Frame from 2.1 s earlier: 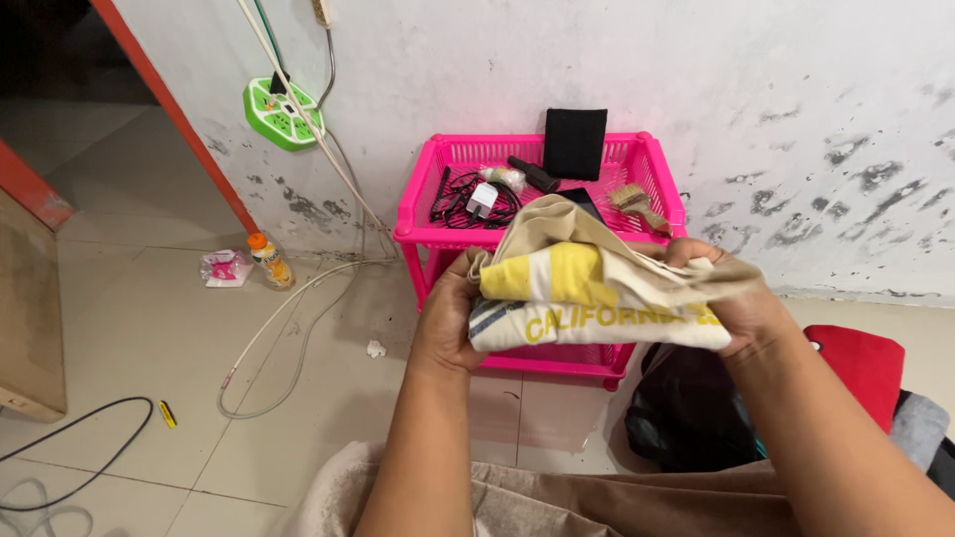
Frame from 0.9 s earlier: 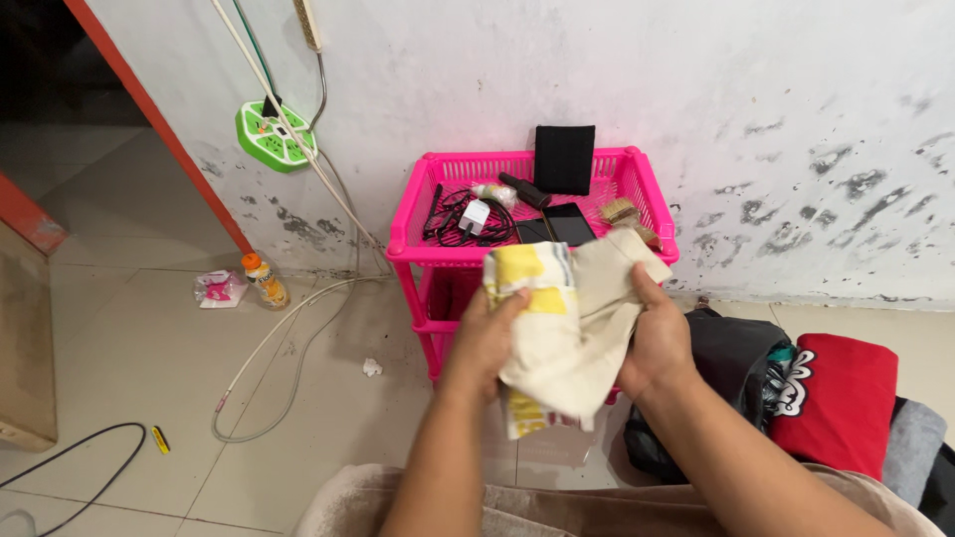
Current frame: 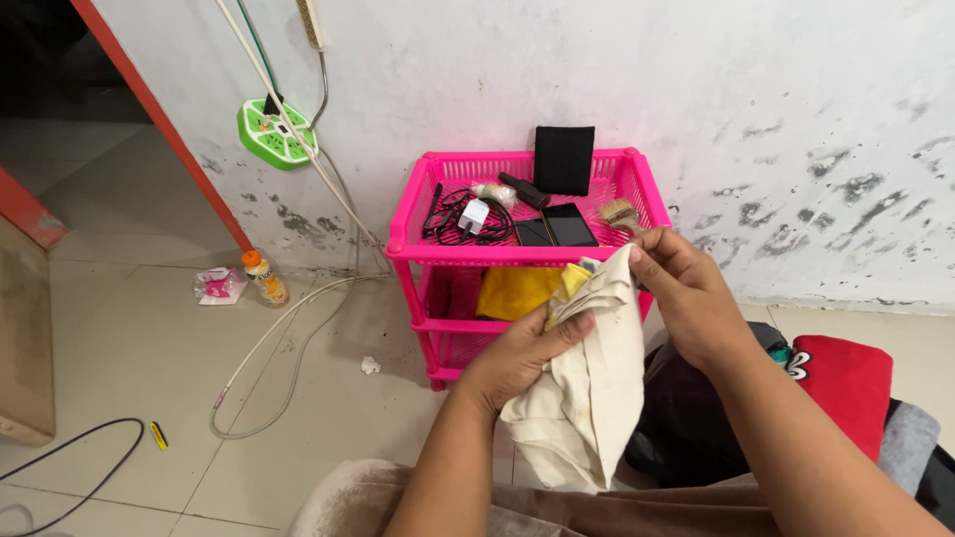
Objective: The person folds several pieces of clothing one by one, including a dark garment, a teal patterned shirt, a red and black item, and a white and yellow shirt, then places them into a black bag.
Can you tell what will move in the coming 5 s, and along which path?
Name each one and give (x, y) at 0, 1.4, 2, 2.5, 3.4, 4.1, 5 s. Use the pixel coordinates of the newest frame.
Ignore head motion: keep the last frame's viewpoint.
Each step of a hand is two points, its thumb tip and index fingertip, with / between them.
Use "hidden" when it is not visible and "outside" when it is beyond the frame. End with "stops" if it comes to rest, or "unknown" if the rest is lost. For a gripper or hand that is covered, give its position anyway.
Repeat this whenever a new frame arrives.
cream and yellow printed shirt: (582, 373) (510, 279) (507, 270) (545, 324) (552, 310) (641, 353) (787, 381)
left hand: (585, 318)/(600, 307) (524, 277)/(474, 252) (531, 281)/(484, 257) (477, 257)/(479, 274) (448, 254)/(434, 267) (614, 281)/(607, 278) (697, 340)/(697, 342)
right hand: (630, 253)/(619, 260) (552, 354)/(546, 302) (545, 355)/(538, 265) (610, 351)/(561, 314) (615, 337)/(570, 279) (629, 297)/(612, 303) (809, 354)/(854, 354)

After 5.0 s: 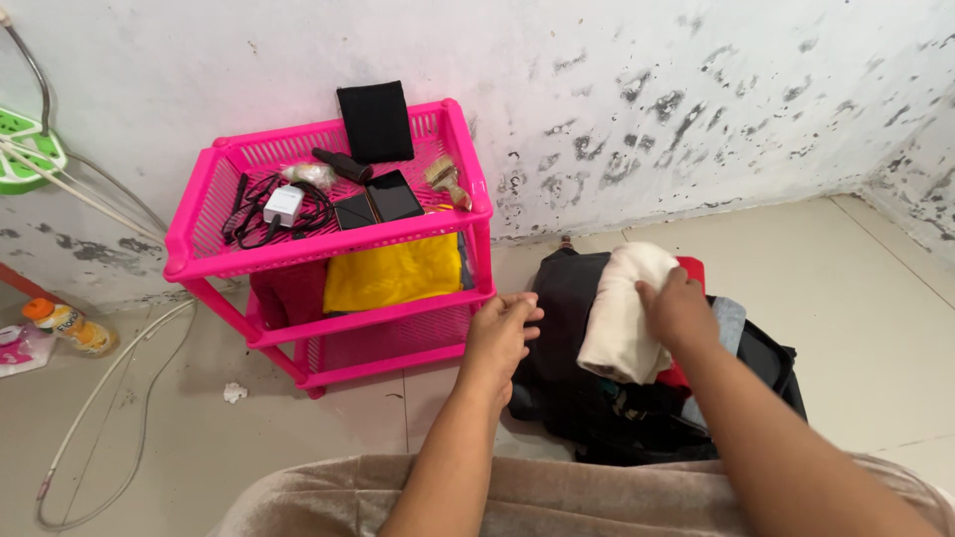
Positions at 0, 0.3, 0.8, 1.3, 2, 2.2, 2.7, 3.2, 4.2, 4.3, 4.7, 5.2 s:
cream and yellow printed shirt: (627, 313) (633, 309) (639, 316) (630, 322) (616, 332) stops
yellow shirt with navy collar: (391, 274) (391, 274) (391, 274) (391, 274) (391, 274) (391, 274) (391, 274) (396, 281) (385, 295) (383, 313) (355, 347) (349, 316)
left hand: (530, 301)/(534, 300) (529, 306)/(533, 303) (604, 341)/(573, 339) (588, 341)/(580, 351) (418, 287)/(452, 290) (334, 298)/(373, 292) (229, 334)/(277, 312) (227, 320)/(271, 299) (275, 318)/(296, 310) (275, 312)/(295, 300) (392, 334)/(357, 265) (276, 290)/(319, 254)
right hand: (643, 282)/(679, 272) (595, 312)/(611, 267) (609, 331)/(610, 272) (598, 361)/(605, 295) (589, 239)/(578, 236) (597, 203)/(571, 207) (491, 261)/(477, 266) (439, 290)/(446, 278) (428, 264)/(427, 247) (429, 256)/(418, 245) (372, 229)/(359, 226) (337, 360)/(307, 287)

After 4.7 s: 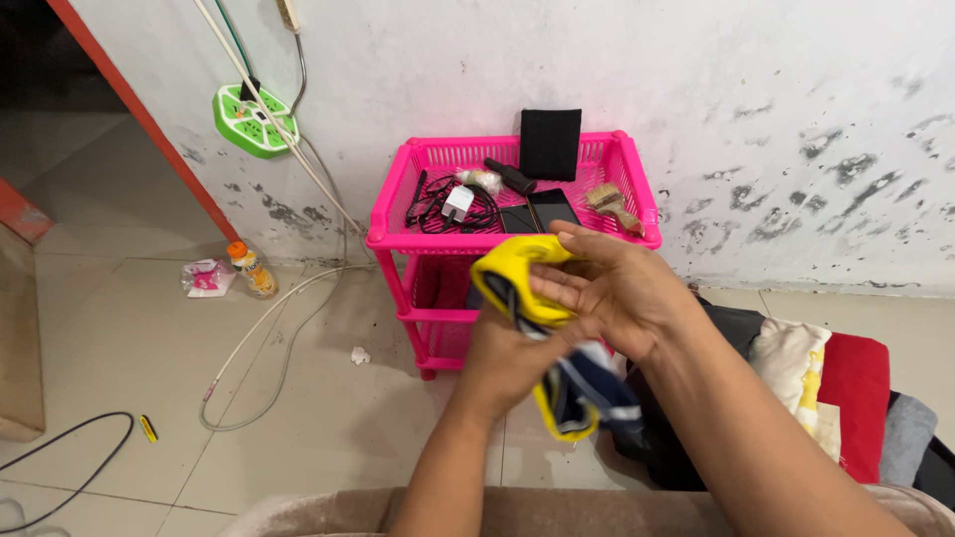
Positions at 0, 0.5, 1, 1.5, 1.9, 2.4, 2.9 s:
yellow shirt with navy collar: (545, 328) (554, 299) (581, 314) (627, 305) (633, 286) (604, 323) (589, 314)
left hand: (580, 324)/(550, 259) (485, 266)/(519, 243) (495, 261)/(531, 247) (597, 305)/(572, 237) (482, 269)/(505, 275) (526, 280)/(533, 267) (501, 268)/(517, 252)
right hand: (568, 231)/(549, 226) (534, 334)/(524, 268) (662, 279)/(612, 256) (679, 232)/(628, 224) (705, 213)/(655, 201) (679, 236)/(646, 245) (676, 262)/(653, 242)

